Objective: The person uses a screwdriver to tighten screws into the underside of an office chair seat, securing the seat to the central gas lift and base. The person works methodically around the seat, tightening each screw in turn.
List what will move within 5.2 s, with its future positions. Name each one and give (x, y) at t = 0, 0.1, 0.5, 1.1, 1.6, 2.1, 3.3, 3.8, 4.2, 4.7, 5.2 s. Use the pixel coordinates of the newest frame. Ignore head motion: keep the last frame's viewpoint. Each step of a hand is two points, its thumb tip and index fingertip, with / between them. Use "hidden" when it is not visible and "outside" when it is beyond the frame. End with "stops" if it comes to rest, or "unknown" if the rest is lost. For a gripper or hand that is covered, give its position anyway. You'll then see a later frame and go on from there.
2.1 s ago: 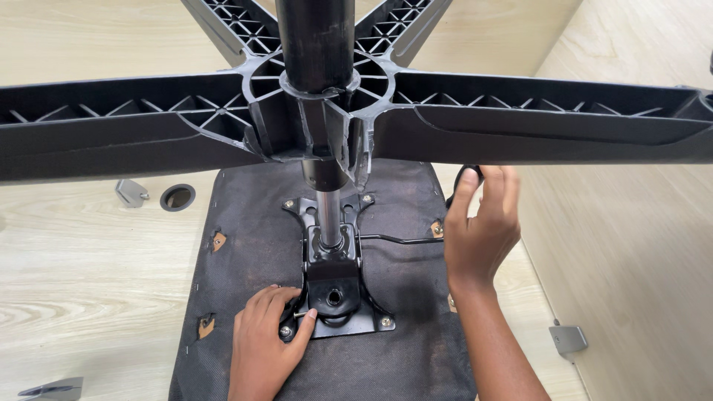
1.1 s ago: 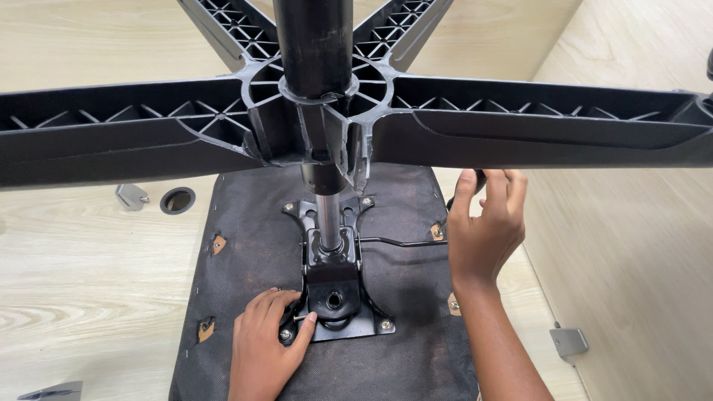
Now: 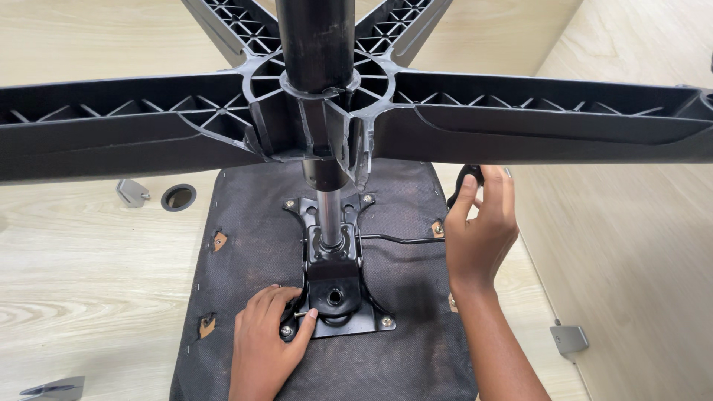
black-handled screwdriver: (465, 182) (468, 179) (467, 179) (473, 180) (460, 181) (466, 182) (459, 192) (460, 193) (458, 192) (458, 200) (458, 199)

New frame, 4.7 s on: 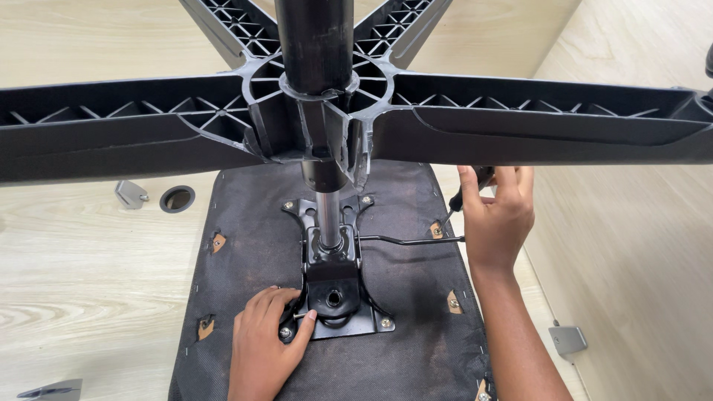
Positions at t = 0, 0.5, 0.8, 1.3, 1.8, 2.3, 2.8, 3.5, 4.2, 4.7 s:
right hand: (469, 168)/(482, 158) (469, 174)/(472, 173) (464, 174)/(471, 172) (464, 169)/(477, 159) (476, 165)/(485, 162) (471, 166)/(488, 158) (474, 167)/(493, 156) (470, 165)/(487, 155) (471, 161)/(496, 155) (474, 164)/(477, 159)

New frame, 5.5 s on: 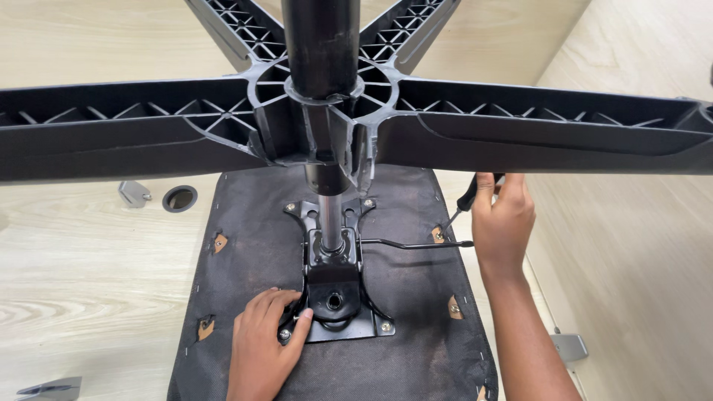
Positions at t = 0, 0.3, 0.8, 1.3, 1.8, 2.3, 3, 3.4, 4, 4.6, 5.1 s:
black-handled screwdriver: (467, 198) (468, 201) (449, 246) (368, 289) (365, 299) (351, 316) (323, 320) (299, 322) (218, 304) (197, 335) (204, 333)
silver screw: hidden hidden hidden (266, 298) (238, 302) (186, 367) outside outside stops
left hand: (305, 313)/(296, 296) (287, 310)/(292, 293) (287, 307)/(282, 299) (288, 310)/(282, 299) (231, 314)/(233, 302) (186, 369)/(183, 358) (193, 399)/(195, 389) (176, 385)/(182, 374) (210, 297)/(193, 278) (210, 304)/(202, 280) (208, 305)/(195, 275)
right hand: (480, 170)/(489, 169) (494, 175)/(507, 169) (490, 200)/(479, 187) (343, 234)/(346, 230) (329, 246)/(335, 253) (303, 269)/(313, 274) (269, 271)/(284, 280) (241, 276)/(258, 282) (203, 272)/(213, 256) (177, 306)/(187, 289) (189, 302)/(197, 291)

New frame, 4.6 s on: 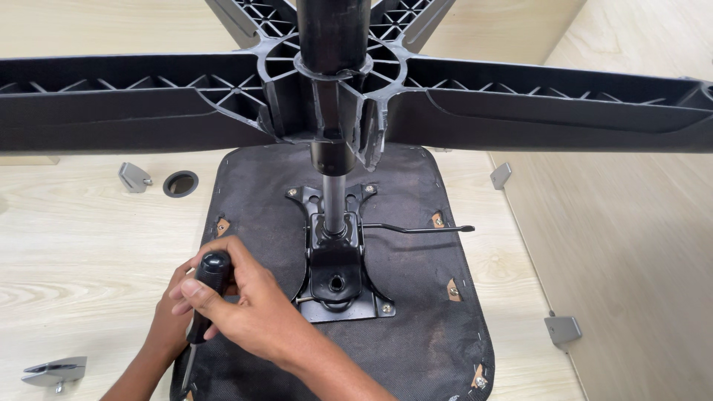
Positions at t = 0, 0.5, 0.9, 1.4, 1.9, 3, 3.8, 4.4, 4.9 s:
black-handled screwdriver: (204, 310) (210, 308) (209, 309) (209, 320) (191, 334) (183, 341) (135, 360) (69, 395) (79, 394)
left hand: (211, 288)/(203, 265) (209, 288)/(196, 259) (213, 287)/(195, 258) (213, 284)/(195, 259) (215, 300)/(198, 257) (214, 286)/(200, 256) (226, 280)/(201, 263) stops
right hand: (185, 281)/(193, 266) (195, 278)/(202, 268) (192, 282)/(202, 269) (190, 291)/(197, 281) (170, 306)/(178, 291) (159, 322)/(170, 307) (90, 395)/(119, 342) outside outside

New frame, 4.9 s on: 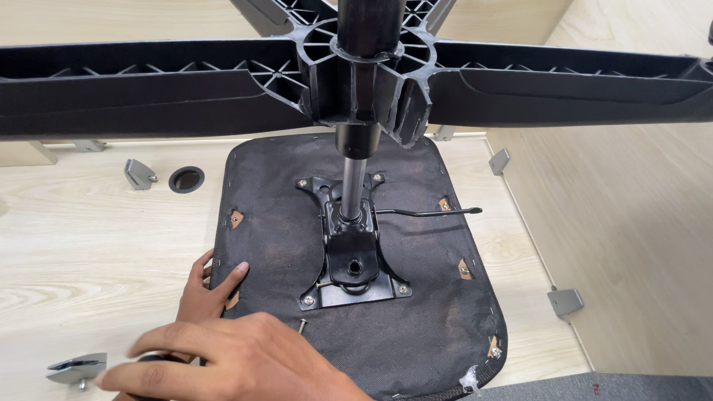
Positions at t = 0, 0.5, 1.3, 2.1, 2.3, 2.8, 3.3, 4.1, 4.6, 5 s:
black-handled screwdriver: (158, 360) (138, 356) (135, 372) (146, 384) (146, 379) (157, 380) (156, 382) (145, 378) (155, 384) (158, 384)
right hand: outside/(122, 381) (156, 395)/(126, 373) (156, 398)/(116, 391) (163, 395)/(111, 399) (158, 398)/(113, 393) (159, 384)/(127, 384) (162, 385)/(122, 386) outside/(114, 395) (154, 397)/(110, 394) (163, 392)/(114, 395)

